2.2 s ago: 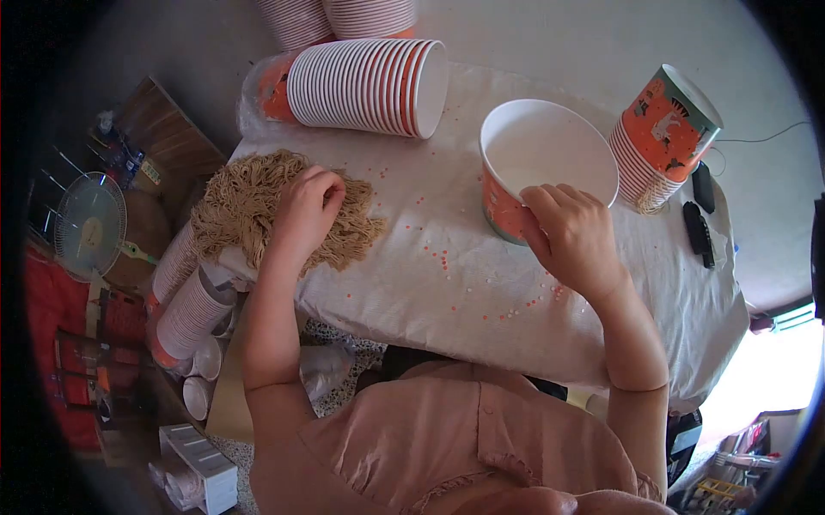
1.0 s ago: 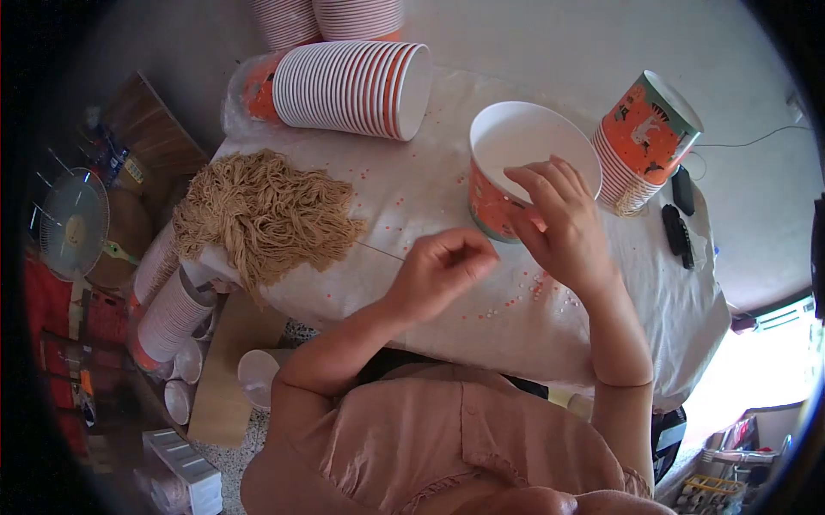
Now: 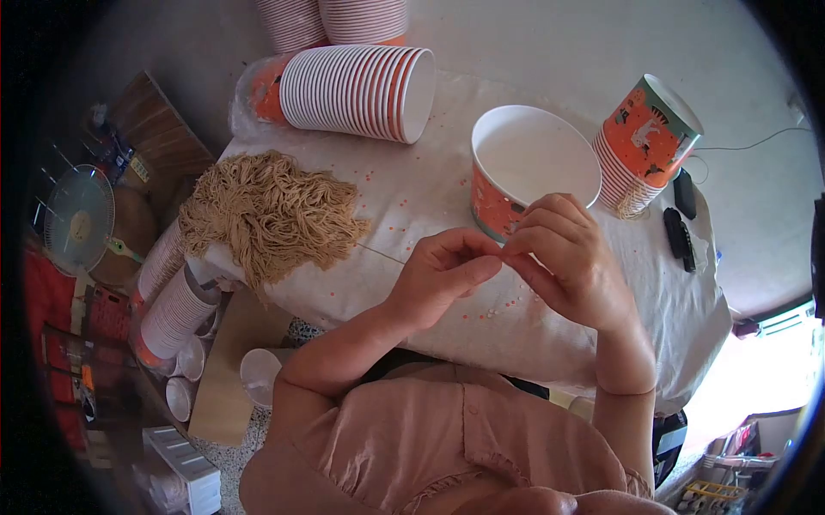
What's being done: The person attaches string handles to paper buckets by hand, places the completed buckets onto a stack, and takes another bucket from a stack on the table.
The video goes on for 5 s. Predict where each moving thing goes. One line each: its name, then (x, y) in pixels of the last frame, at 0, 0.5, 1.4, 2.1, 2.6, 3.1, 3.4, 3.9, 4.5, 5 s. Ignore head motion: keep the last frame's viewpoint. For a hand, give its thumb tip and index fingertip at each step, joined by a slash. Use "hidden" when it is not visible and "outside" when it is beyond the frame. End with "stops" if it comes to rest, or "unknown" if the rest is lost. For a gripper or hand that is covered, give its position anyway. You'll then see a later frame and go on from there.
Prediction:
tan string handle: (393, 259) (396, 256) (397, 251) (399, 248) (558, 187) (555, 206) (529, 204) (527, 195) (528, 195) (542, 189)
left hand: (492, 263)/(497, 255) (495, 257)/(494, 250) (491, 213)/(485, 214) (494, 211)/(488, 207) (476, 213)/(470, 205) (476, 219)/(474, 212) (475, 219)/(484, 206) (471, 222)/(484, 202) (491, 193)/(493, 183) (507, 179)/(507, 176)
right hand: (512, 263)/(519, 248) (513, 257)/(523, 244) (539, 224)/(546, 220) (515, 203)/(509, 200) (661, 174)/(659, 158) (663, 187)/(658, 168) (547, 206)/(541, 193) (547, 194)/(538, 190) (547, 189)/(539, 186) (565, 188)/(553, 176)

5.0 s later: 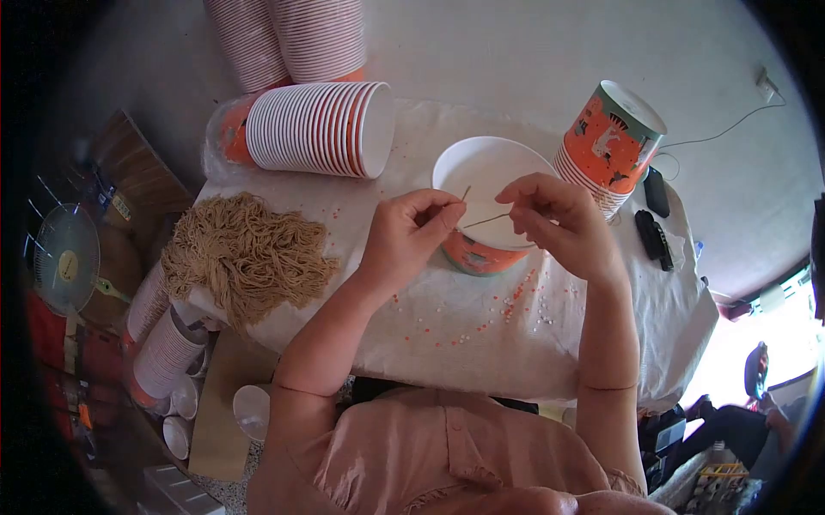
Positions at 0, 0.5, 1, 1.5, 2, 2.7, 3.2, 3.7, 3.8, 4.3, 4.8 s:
tan string handle: (495, 218) (499, 225) (502, 232) (476, 260) (480, 251) (477, 269) (478, 268) (479, 264) (471, 234) (466, 226) (493, 254)
left hand: (460, 211)/(461, 207) (473, 244)/(476, 233) (455, 218)/(463, 227) (463, 227)/(470, 228) (459, 222)/(461, 219) (459, 230)/(465, 226) (462, 232)/(461, 224) (454, 225)/(453, 218) (451, 220)/(449, 217) (446, 215)/(451, 219) (456, 221)/(462, 216)
right hand: (517, 214)/(503, 204) (480, 234)/(470, 221) (501, 207)/(492, 193) (484, 219)/(482, 208) (511, 204)/(520, 199) (474, 229)/(484, 222) (478, 226)/(484, 224) (476, 227)/(489, 216) (468, 235)/(480, 222) (469, 237)/(470, 223) (485, 217)/(487, 213)

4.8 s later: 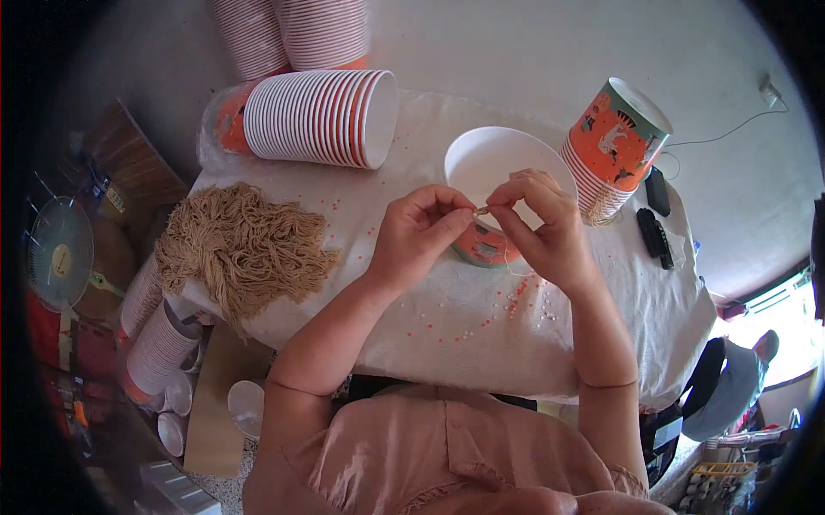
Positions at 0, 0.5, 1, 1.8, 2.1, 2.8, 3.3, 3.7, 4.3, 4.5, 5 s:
tan string handle: (504, 248) (508, 245) (494, 253) (496, 254) (494, 254) (498, 257) (489, 223) (495, 213) (506, 208) (519, 257) (463, 242)
left hand: (466, 214)/(472, 210) (470, 217)/(474, 208) (469, 215)/(474, 207) (472, 225)/(472, 217) (469, 225)/(469, 219) (471, 225)/(475, 220) (469, 223)/(465, 216) (462, 215)/(461, 208) (465, 221)/(464, 216) (462, 217)/(460, 212) (445, 222)/(447, 227)
right hand: (497, 211)/(499, 206) (504, 210)/(502, 200) (493, 221)/(495, 207) (493, 224)/(501, 217) (492, 229)/(498, 221) (494, 231)/(500, 223) (502, 225)/(506, 220) (514, 220)/(511, 213) (517, 211)/(516, 206) (512, 242)/(510, 238) (466, 279)/(476, 281)

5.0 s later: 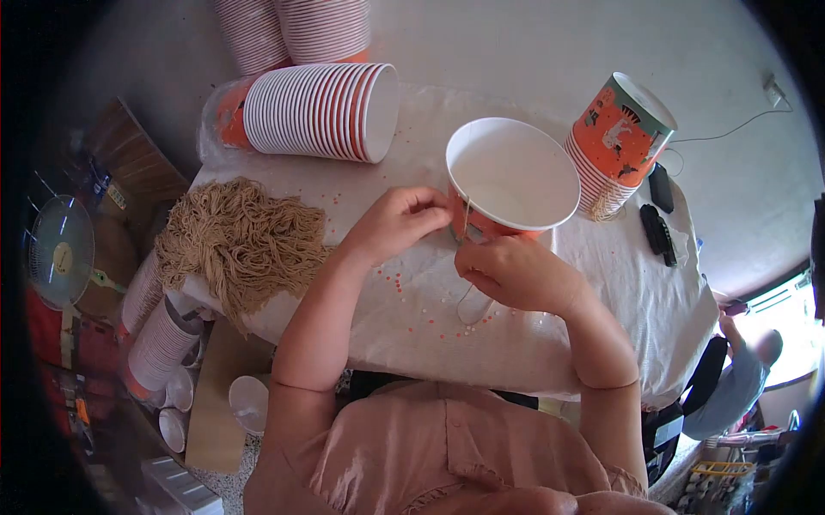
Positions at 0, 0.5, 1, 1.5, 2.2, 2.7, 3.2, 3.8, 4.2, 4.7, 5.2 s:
orange and green paper bucket: (511, 183) (510, 182) (513, 183) (513, 184) (519, 182) (519, 181) (512, 186) (498, 197) (498, 173) stops
tan string handle: (465, 237) (463, 236) (458, 249) (448, 253) (445, 259) (443, 257) (537, 193) (550, 161) (555, 155) (535, 167) (513, 170)
left hand: (446, 216)/(449, 222) (460, 216)/(462, 218) (455, 206)/(458, 205) (459, 202)/(462, 202) (472, 200)/(469, 203) (450, 192)/(454, 187) (475, 208)/(482, 196) (469, 225)/(467, 216) (414, 164)/(416, 150) (508, 244)/(524, 242) (497, 234)/(503, 241)
right hand: (468, 274)/(478, 276) (467, 279)/(472, 280) (470, 289)/(476, 290) (454, 291)/(461, 292) (447, 290)/(454, 290) (466, 276)/(470, 277) (553, 189)/(549, 183) (586, 165)/(579, 159) (593, 171)/(585, 163) (565, 179)/(556, 168) (571, 162)/(570, 145)

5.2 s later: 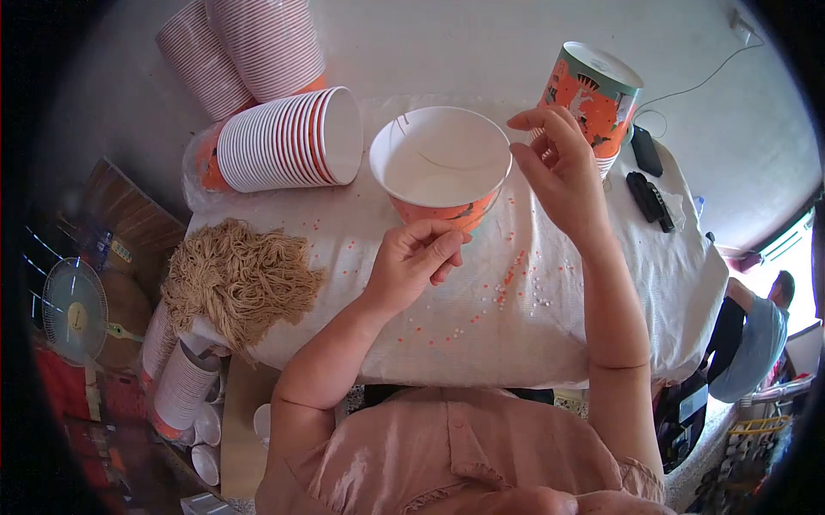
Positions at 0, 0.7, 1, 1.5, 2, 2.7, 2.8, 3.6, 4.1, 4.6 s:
orange and green paper bucket: (441, 173) (441, 173) (441, 173) (438, 174) (461, 176) (488, 158) (489, 159) (486, 176) stops
tan string handle: (462, 167) (413, 188) (426, 178) (427, 187) (455, 175) (478, 149) (480, 147) (487, 160) (485, 164) (465, 203)
left hand: (455, 235)/(466, 240) (450, 236)/(461, 236) (447, 233)/(457, 246) (447, 231)/(440, 205) (433, 219)/(434, 199) (433, 242)/(446, 227) (433, 242)/(446, 228) (426, 216)/(416, 199) (410, 200)/(402, 194) (436, 193)/(431, 172)
right hand: (516, 147)/(513, 129) (471, 237)/(473, 231) (470, 235)/(470, 230) (489, 192)/(489, 184) (477, 208)/(476, 203) (481, 231)/(483, 226) (479, 234)/(484, 229) (464, 233)/(462, 221) (478, 210)/(476, 197) (483, 195)/(471, 176)

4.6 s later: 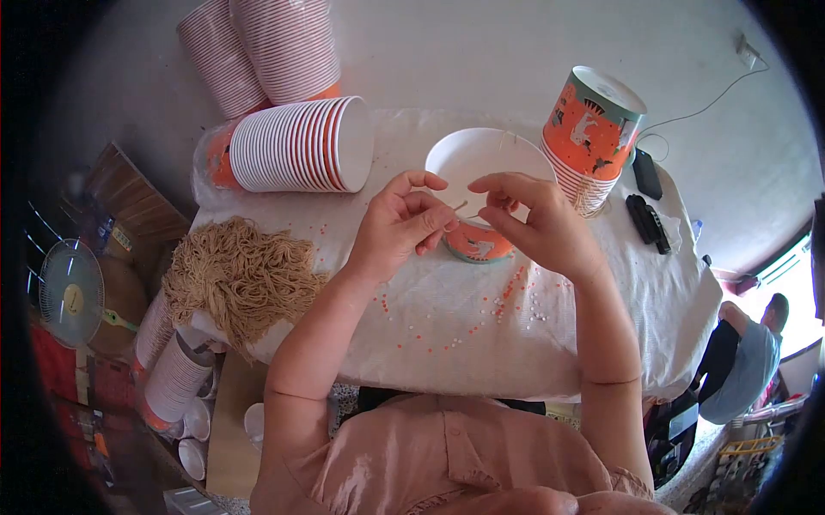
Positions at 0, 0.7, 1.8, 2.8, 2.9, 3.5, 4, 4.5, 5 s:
orange and green paper bucket: (489, 194) (483, 200) (475, 208) stops
tan string handle: (472, 218) (487, 216) (487, 167) (501, 170) (501, 169) (503, 178) (502, 181) (501, 172) (500, 172)
left hand: (446, 207)/(442, 187) (445, 202)/(443, 204) (448, 225)/(452, 217) (450, 228)/(454, 223) (453, 231)/(456, 224) (449, 231)/(447, 224) (449, 232)/(447, 221) (436, 220)/(440, 227) (438, 218)/(444, 223)
right hand: (490, 211)/(479, 193) (511, 213)/(508, 204) (476, 220)/(477, 212) (472, 222)/(471, 214) (469, 225)/(468, 217) (464, 223)/(469, 224) (463, 225)/(472, 231) (465, 229)/(467, 222) (462, 234)/(463, 223)

